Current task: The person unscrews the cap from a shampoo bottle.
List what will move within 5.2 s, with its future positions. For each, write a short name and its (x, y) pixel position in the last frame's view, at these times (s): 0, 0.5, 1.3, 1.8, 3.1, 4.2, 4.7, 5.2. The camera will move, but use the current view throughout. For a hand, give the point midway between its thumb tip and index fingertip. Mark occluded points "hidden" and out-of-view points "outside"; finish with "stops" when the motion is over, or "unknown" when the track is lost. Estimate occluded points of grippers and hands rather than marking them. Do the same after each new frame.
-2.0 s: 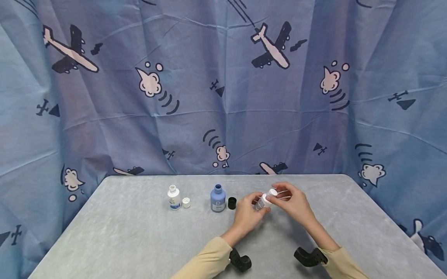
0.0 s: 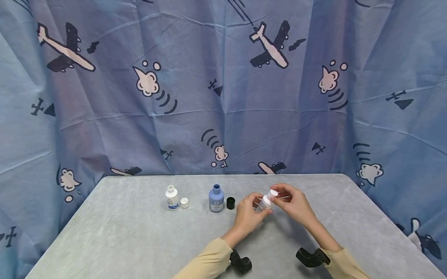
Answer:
white bottle cap: (272, 194) (271, 191) (273, 193) (274, 193) (277, 192) (278, 197) (277, 205) (276, 206)
left hand: (276, 203) (276, 202) (276, 203) (276, 203) (272, 200) (271, 197) (267, 199) (266, 204)
right hand: (278, 192) (276, 191) (278, 191) (277, 191) (281, 190) (284, 196) (282, 203) (281, 206)

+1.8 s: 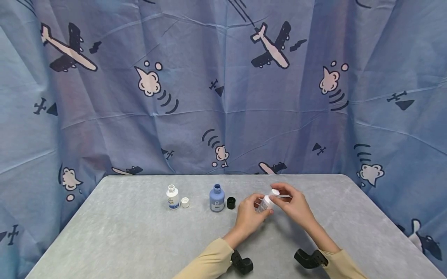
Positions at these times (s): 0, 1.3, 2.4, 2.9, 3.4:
white bottle cap: (275, 193) (278, 192) (278, 197) (278, 205) (276, 206)
left hand: (277, 203) (273, 200) (271, 197) (268, 199) (267, 204)
right hand: (278, 191) (281, 191) (284, 196) (282, 203) (281, 206)

